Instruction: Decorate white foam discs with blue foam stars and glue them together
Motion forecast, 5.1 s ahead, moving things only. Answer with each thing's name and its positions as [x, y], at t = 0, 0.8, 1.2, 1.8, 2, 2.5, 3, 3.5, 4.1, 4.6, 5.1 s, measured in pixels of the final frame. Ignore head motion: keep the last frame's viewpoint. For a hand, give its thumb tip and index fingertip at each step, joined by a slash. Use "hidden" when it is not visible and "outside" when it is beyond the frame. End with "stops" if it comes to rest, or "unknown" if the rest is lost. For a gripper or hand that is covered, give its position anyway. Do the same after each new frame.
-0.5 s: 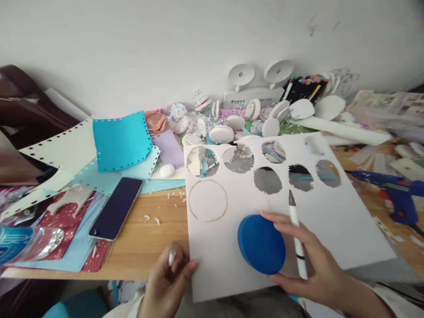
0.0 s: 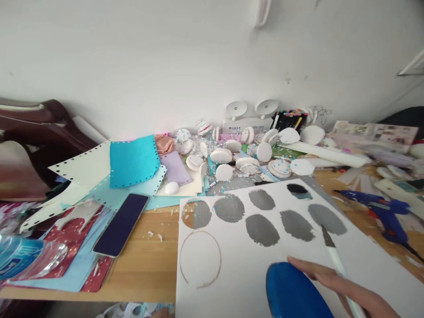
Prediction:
round blue lid: [298, 299] [253, 255] [243, 257] [224, 258] stops
white brush marker: [339, 269] [277, 244] [265, 246] [243, 246] [244, 247] [270, 260] [260, 205] [231, 213] [233, 215] [236, 201] [252, 212]
small white marker cap: [182, 266] [189, 261] [202, 262] outside [227, 316] hidden hidden hidden hidden hidden hidden
right hand: [282, 281]/[272, 253] [265, 278]/[261, 234] [253, 280]/[247, 236] [231, 286]/[227, 241] [232, 281]/[226, 241] [253, 278]/[245, 242] [242, 207]/[250, 215] [213, 216]/[226, 218] [217, 219]/[227, 219] [222, 202]/[235, 202] [235, 209]/[250, 216]

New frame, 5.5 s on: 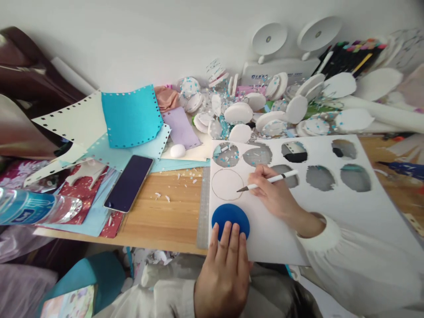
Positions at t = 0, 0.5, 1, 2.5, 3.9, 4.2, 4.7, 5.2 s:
round blue lid: [231, 223] [231, 223] [230, 222] [233, 224] [234, 231] [233, 232] [231, 223] [222, 229]
white brush marker: [268, 181] [259, 180] [257, 181] [280, 292] [196, 220] [192, 225] [216, 184] [307, 201]
left hand: [250, 261]/[246, 237] [248, 258]/[248, 238] [244, 255]/[246, 235] [240, 248]/[246, 238] [252, 254]/[244, 236] [253, 256]/[245, 237] [253, 253]/[244, 235] [232, 253]/[237, 240]
right hand: [249, 174]/[262, 183] [243, 178]/[248, 184] [243, 175]/[249, 183] [258, 266]/[267, 289] [176, 233]/[204, 230] [180, 235]/[202, 236] [202, 180]/[219, 188] [302, 181]/[305, 206]

